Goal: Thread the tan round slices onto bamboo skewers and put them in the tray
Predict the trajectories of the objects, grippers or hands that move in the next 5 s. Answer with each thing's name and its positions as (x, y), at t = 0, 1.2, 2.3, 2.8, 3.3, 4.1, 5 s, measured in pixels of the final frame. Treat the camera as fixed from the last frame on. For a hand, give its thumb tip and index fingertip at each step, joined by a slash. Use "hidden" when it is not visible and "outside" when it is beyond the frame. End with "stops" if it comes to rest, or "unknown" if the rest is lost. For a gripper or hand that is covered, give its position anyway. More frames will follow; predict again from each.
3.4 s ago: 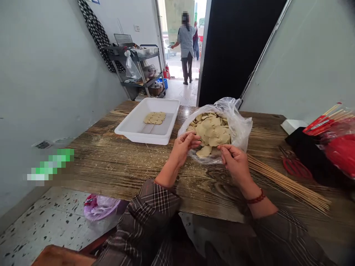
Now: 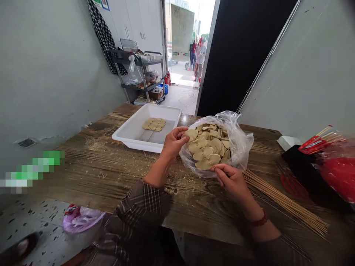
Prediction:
left hand: (191, 138)/(188, 130) (188, 138)/(189, 125) (194, 141)/(193, 128) (192, 136)/(191, 134) (191, 136)/(188, 135) (192, 138)/(190, 137) (196, 141)/(195, 135)

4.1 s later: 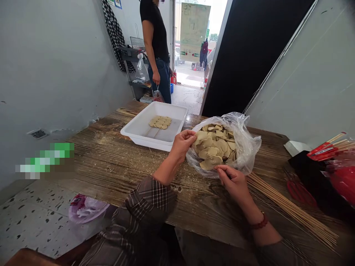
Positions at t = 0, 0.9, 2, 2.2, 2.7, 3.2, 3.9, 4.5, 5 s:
bamboo skewer with tan slices: (210, 162) (210, 160) (212, 159) (211, 160) (207, 158) (208, 158) stops
left hand: (199, 137)/(196, 136) (202, 140)/(201, 134) (202, 137)/(201, 136) (201, 133)/(205, 134) (204, 135)/(206, 133) (207, 135)/(208, 134) (205, 136)/(211, 134) (211, 143)/(213, 139) (207, 142)/(210, 141)

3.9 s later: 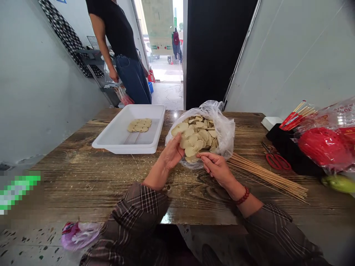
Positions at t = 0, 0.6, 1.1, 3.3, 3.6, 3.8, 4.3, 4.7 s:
bamboo skewer with tan slices: (192, 149) (190, 149) (192, 150) (150, 130) (153, 128) stops
tan round slice: (180, 129) (180, 131) (181, 134) (154, 125) (156, 121) stops
left hand: (181, 132)/(188, 129) (188, 137)/(191, 133) (184, 138)/(189, 136) unknown
right hand: (201, 157)/(195, 157) (199, 160)/(195, 160) (200, 162)/(197, 163) (143, 138)/(147, 136) (156, 124)/(158, 127) (198, 127)/(200, 129) (241, 172)/(237, 171) (238, 172)/(239, 176)

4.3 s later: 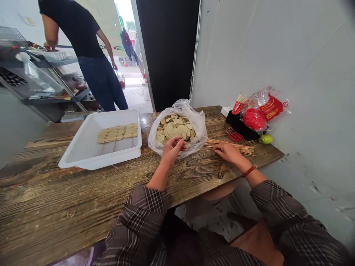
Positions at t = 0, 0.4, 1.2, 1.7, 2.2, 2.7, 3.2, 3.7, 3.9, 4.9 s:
thin bamboo skewer: hidden hidden (198, 145) (193, 147) (201, 148) (203, 151) (201, 155) (201, 154) (201, 154) (200, 156)
tan round slice: hidden hidden hidden hidden (178, 149) (175, 142) (180, 145) (180, 144) (179, 141) (172, 138)
left hand: (184, 140)/(183, 138) (174, 137)/(173, 136) (171, 142)/(172, 142) (179, 155)/(177, 152) (178, 153)/(177, 149) (176, 143)/(173, 143) (178, 143)/(178, 145) (179, 142)/(177, 145) (179, 139)/(175, 143) (174, 138)/(171, 138)
right hand: (216, 150)/(214, 151) (215, 152)/(215, 154) (192, 137)/(189, 137) (182, 137)/(183, 141) (187, 136)/(185, 139) (189, 134)/(186, 139) (184, 142)/(184, 144) (184, 141)/(182, 142) (185, 140)/(182, 140) (188, 138)/(183, 140)

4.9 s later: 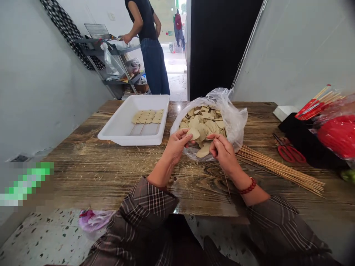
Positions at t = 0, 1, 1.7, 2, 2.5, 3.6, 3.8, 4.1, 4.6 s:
thin bamboo skewer: (222, 167) (212, 163) (212, 160) (211, 161) (209, 158) (211, 159) (211, 159) (208, 159) (210, 161)
right hand: (213, 140)/(206, 139) (201, 151)/(194, 149) (201, 149)/(195, 148) (201, 148)/(196, 149) (200, 150)/(196, 151) (200, 149)/(196, 151) (200, 149)/(196, 152) stops

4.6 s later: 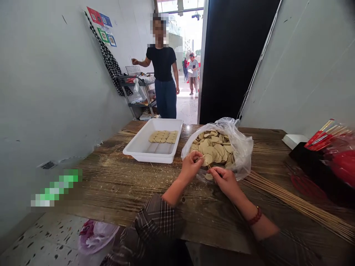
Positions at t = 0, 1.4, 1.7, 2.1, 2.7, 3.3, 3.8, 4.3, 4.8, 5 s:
thin bamboo skewer: (220, 182) (216, 177) (217, 177) (218, 177) (223, 173) (237, 174) (232, 175) (221, 179) stops
tan round slice: (206, 160) (203, 155) (203, 156) (206, 159) (213, 155) (223, 153) (220, 155) (206, 161) stops
tan round slice: hidden hidden hidden hidden hidden (213, 168) (203, 155) (194, 148) stops
left hand: (205, 158)/(203, 159) (202, 153)/(203, 153) (203, 153)/(204, 154) (206, 155)/(207, 156) (208, 157)/(208, 153) (215, 178)/(216, 174) (204, 154)/(202, 155) (196, 150)/(192, 146) stops
right hand: (211, 169)/(207, 174) (209, 168)/(205, 168) (209, 167)/(207, 171) (210, 167)/(208, 171) (216, 163)/(215, 168) (225, 156)/(222, 159) (222, 160)/(219, 162) (212, 170)/(208, 172) stops

